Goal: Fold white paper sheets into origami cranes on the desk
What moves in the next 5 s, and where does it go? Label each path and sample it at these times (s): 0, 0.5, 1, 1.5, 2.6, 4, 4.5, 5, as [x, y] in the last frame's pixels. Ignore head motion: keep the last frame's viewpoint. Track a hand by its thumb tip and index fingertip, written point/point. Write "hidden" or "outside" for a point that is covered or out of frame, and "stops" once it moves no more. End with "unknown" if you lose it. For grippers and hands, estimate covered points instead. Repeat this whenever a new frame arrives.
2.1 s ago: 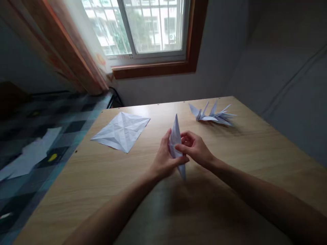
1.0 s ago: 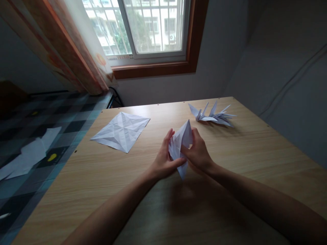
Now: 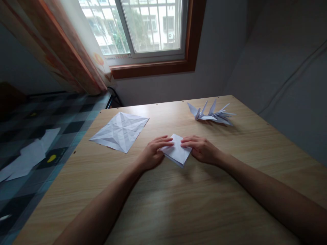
left hand: [162, 152]/[174, 146] [170, 157]/[176, 152] [169, 156]/[171, 156] [168, 156]/[169, 156] [172, 161]/[175, 159] [171, 152]/[173, 151] [176, 159]/[177, 154] [175, 161]/[177, 147]
right hand: [192, 149]/[181, 148] [174, 156]/[171, 138] [171, 162]/[170, 138] [185, 155]/[179, 139] [187, 157]/[185, 158] [187, 154]/[184, 155] [178, 174]/[177, 164] [197, 157]/[182, 151]

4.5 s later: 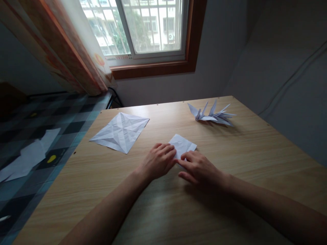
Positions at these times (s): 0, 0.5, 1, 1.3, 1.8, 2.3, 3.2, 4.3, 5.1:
left hand: [176, 160]/[177, 155] [175, 161]/[178, 147] [175, 164]/[179, 149] [176, 167]/[180, 149] [177, 165]/[180, 150] [179, 166]/[179, 148] [180, 171]/[177, 148] [177, 167]/[183, 157] [179, 155]/[177, 158]
right hand: [179, 175]/[177, 165] [198, 158]/[182, 152] [196, 152]/[189, 152] [199, 153]/[187, 154] [189, 152]/[185, 153] [184, 149]/[182, 147] [192, 164]/[180, 159] [190, 150]/[191, 141] [185, 154]/[183, 152]

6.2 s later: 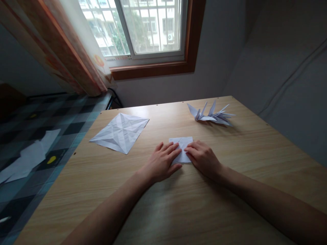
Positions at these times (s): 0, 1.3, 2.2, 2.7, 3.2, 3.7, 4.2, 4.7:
left hand: [180, 165]/[181, 152] [171, 149]/[168, 153] [183, 167]/[179, 158] [177, 163]/[176, 155] [174, 162]/[174, 157] [178, 162]/[174, 156] [177, 162]/[177, 154] [178, 163]/[177, 154]
right hand: [187, 152]/[184, 152] [186, 150]/[189, 154] [196, 168]/[190, 167] [197, 146]/[187, 139] [188, 150]/[185, 152] [182, 145]/[179, 140] [187, 167]/[178, 160] [191, 150]/[183, 145]

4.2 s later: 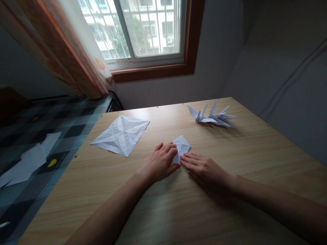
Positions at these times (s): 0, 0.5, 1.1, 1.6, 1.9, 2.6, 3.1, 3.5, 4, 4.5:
left hand: [179, 165]/[178, 156] [179, 166]/[178, 157] [179, 171]/[176, 139] [181, 171]/[174, 161] [181, 166]/[174, 163] [174, 159]/[174, 160] [181, 161]/[179, 159] [177, 167]/[180, 160] [175, 159]/[174, 155] [170, 163]/[171, 160]
right hand: [189, 169]/[179, 162] [192, 152]/[185, 147] [191, 155]/[188, 161] [194, 161]/[189, 150] [192, 171]/[185, 148] [195, 159]/[194, 159] [177, 168]/[176, 159] [182, 165]/[177, 158] [185, 167]/[177, 160] [184, 159]/[189, 161]

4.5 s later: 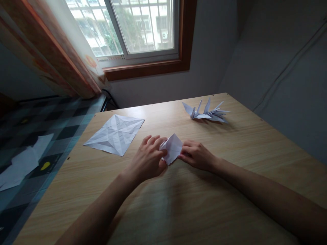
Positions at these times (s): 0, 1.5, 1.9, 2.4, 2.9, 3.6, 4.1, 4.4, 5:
partly folded white origami paper: [171, 148] [174, 141] [177, 140] [179, 144] [181, 141] [183, 142] [181, 140] [178, 145] [173, 149]
left hand: [164, 161]/[166, 158] [174, 158]/[178, 152] [178, 162]/[175, 155] [170, 156]/[174, 147] [171, 160]/[178, 150] [177, 162]/[178, 151] [176, 160]/[179, 151] [174, 155]/[174, 151] [164, 147]/[168, 148]
right hand: [179, 156]/[183, 158] [180, 153]/[179, 154] [186, 160]/[185, 163] [181, 167]/[178, 168] [182, 152]/[184, 155] [185, 139]/[194, 115] [187, 136]/[186, 131] [186, 141]/[184, 140] [184, 145]/[180, 146]

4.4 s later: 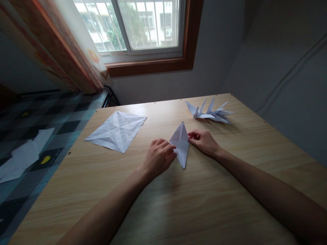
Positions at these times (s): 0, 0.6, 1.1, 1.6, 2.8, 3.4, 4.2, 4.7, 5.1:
partly folded white origami paper: [180, 144] [175, 148] [175, 148] [176, 146] [175, 145] [175, 145] [185, 152] [174, 145] [171, 143]
left hand: [176, 153]/[176, 150] [166, 145]/[170, 146] [165, 152]/[172, 147] [173, 162]/[171, 148] [170, 146]/[165, 133] [168, 149]/[173, 150] [177, 164]/[176, 158] [178, 159]/[175, 146] [160, 145]/[163, 135]
right hand: [189, 140]/[186, 139] [187, 144]/[182, 145] [177, 163]/[174, 164] [177, 177]/[173, 180] [188, 146]/[186, 147] [186, 147]/[184, 151] [191, 139]/[186, 145] [183, 152]/[175, 141] [184, 146]/[176, 143]

